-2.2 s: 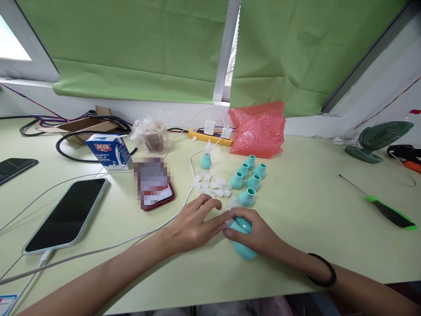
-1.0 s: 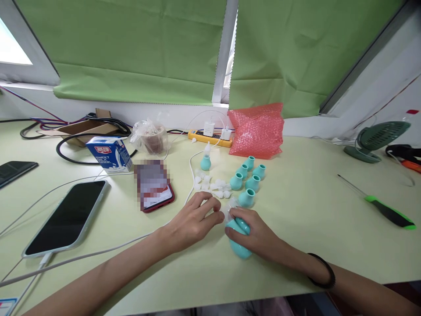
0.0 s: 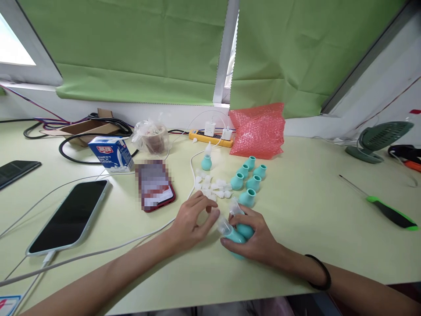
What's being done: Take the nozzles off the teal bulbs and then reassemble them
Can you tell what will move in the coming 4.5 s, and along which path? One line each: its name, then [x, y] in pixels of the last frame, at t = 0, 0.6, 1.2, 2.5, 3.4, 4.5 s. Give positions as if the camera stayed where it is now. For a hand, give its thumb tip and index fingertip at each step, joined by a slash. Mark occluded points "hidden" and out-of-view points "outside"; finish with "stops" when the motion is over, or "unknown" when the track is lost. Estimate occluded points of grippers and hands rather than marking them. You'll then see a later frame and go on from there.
teal rubber bulb: [237, 241] [234, 239] [238, 217] [221, 160] [223, 166] [223, 166]
teal rubber bulb: [245, 229] [242, 225] [250, 209] [243, 228] [245, 229] [282, 182]
clear plastic nozzle base: [224, 226] [220, 232] [210, 203] hidden hidden hidden
clear plastic nozzle base: [236, 212] [234, 217] [245, 197] [232, 213] [227, 217] [224, 214]
left hand: [218, 214]/[219, 212] [226, 219]/[210, 235] [213, 207]/[211, 198] [222, 164]/[224, 160] [238, 206]/[221, 220] [225, 199]/[227, 179]
right hand: [225, 239]/[231, 235] [221, 244]/[228, 242] [229, 219]/[232, 207] [235, 229]/[237, 220] [232, 232]/[237, 224] [278, 184]/[291, 173]

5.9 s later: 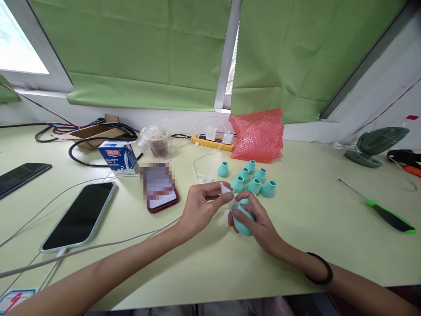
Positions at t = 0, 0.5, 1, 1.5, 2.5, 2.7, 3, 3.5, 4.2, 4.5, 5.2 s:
teal rubber bulb: [243, 220] [241, 227] [235, 232] [241, 233] [240, 231] [240, 231] [240, 233] [241, 234] [237, 247] [241, 254] [251, 162]
clear plastic nozzle base: [233, 203] [227, 217] [228, 212] [230, 209] [232, 208] [232, 208] [233, 210] [232, 218] [225, 237] [217, 198] hidden
left hand: [235, 196]/[236, 194] [222, 195]/[223, 183] [225, 212]/[225, 203] [225, 213]/[231, 211] [227, 213]/[226, 206] [228, 211]/[229, 211] [227, 214]/[231, 215] [211, 193]/[216, 194] [237, 227]/[219, 240] [222, 196]/[217, 200] [226, 220]/[233, 202]
right hand: [235, 212]/[237, 205] [228, 231]/[235, 221] [232, 214]/[226, 218] [235, 212]/[232, 220] [235, 212]/[232, 219] [235, 211]/[232, 220] [236, 214]/[233, 220] [231, 229]/[235, 228] [225, 255]/[232, 259] [230, 265]/[233, 261] [247, 163]/[246, 156]

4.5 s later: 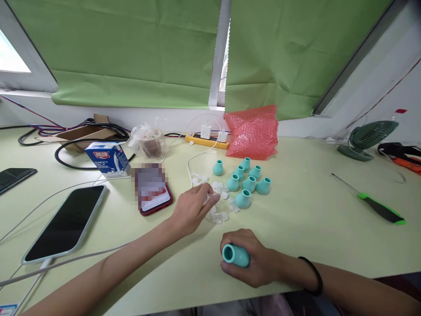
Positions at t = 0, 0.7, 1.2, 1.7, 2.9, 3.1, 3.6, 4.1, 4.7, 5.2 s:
teal rubber bulb: [236, 255] [245, 160] [228, 164] stops
clear plastic nozzle base: hidden hidden hidden hidden hidden hidden hidden hidden [218, 199] [225, 207]
left hand: [216, 196]/[212, 200] [221, 220]/[228, 202] [224, 228]/[236, 212] [221, 227]/[232, 212] [209, 210]/[213, 192] [213, 214]/[215, 192] [213, 215]/[211, 191] [205, 217]/[211, 194] [204, 214]/[209, 210] [212, 211]/[215, 209]
right hand: [224, 267]/[228, 263] [240, 161]/[239, 154] [230, 162]/[229, 159] [231, 196]/[223, 187] [214, 219]/[209, 197] [213, 220]/[210, 196] [214, 220]/[208, 197] [220, 209]/[213, 205] [221, 206]/[216, 206] [231, 202]/[226, 200]

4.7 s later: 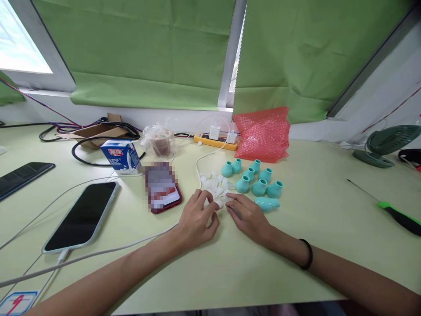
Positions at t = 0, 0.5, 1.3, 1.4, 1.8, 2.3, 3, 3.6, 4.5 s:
clear plastic nozzle base: [228, 200] [237, 208] [231, 215] [230, 216] [230, 218] [230, 219] [230, 220] [227, 221] [228, 227]
left hand: [214, 214]/[219, 210] [222, 212]/[225, 210] [227, 212]/[229, 210] [226, 211]/[228, 208] [227, 212]/[230, 212] [227, 213]/[230, 215] [228, 214]/[229, 218] [234, 227]/[233, 222] [232, 232]/[235, 225]
right hand: [231, 207]/[226, 206] [244, 204]/[238, 201] [234, 213]/[237, 214] [234, 214]/[236, 215] [234, 214]/[238, 219] [234, 216]/[238, 222] [234, 219]/[237, 225] [233, 226]/[236, 229] [234, 230]/[235, 230]

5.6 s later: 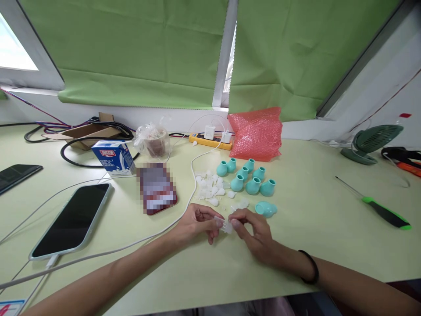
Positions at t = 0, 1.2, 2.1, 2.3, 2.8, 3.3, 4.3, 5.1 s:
teal rubber bulb: [265, 209] [245, 218] [241, 221] [243, 222] [242, 223] [256, 213] [251, 221] [249, 223]
clear plastic nozzle base: [226, 226] [221, 219] [220, 223] [221, 224] [223, 225] [234, 209] [229, 217] [228, 220]
white nozzle tip: hidden hidden hidden hidden hidden [215, 202] [216, 214] [217, 218]
left hand: [224, 224]/[225, 225] [225, 222]/[221, 220] [226, 227]/[225, 220] [226, 228]/[226, 221] [221, 232]/[232, 229] [215, 213]/[221, 198] [224, 223]/[224, 212] [223, 228]/[224, 215]
right hand: [234, 221]/[230, 222] [237, 227]/[238, 214] [230, 231]/[228, 213] [230, 233]/[229, 211] [232, 235]/[227, 211] [240, 217]/[241, 208] [236, 225]/[235, 214] [233, 228]/[232, 217]

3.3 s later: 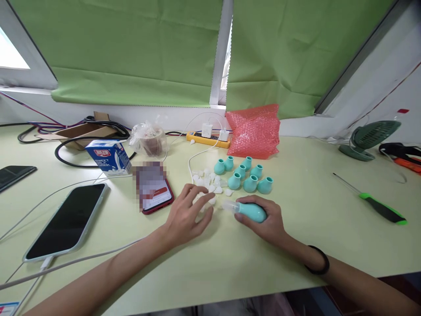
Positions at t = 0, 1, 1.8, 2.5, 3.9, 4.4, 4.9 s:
teal rubber bulb: [252, 212] [247, 220] [245, 222] [243, 222] [209, 182] [205, 159] [204, 159]
clear plastic nozzle base: [230, 207] [226, 216] [224, 219] [224, 222] [203, 163] [206, 150] [206, 151]
white nozzle tip: [211, 201] [213, 213] [213, 217] [213, 219] [201, 151] [206, 144] [206, 145]
left hand: [212, 212]/[217, 197] [220, 222]/[220, 211] [219, 227]/[220, 214] [218, 230]/[219, 221] [213, 219]/[216, 221] [203, 218]/[213, 210] [200, 210]/[216, 204]
right hand: [235, 216]/[237, 206] [232, 224]/[231, 213] [229, 227]/[228, 216] [227, 231]/[226, 219] [202, 166]/[206, 163] [206, 151]/[207, 149] [218, 192]/[212, 186]

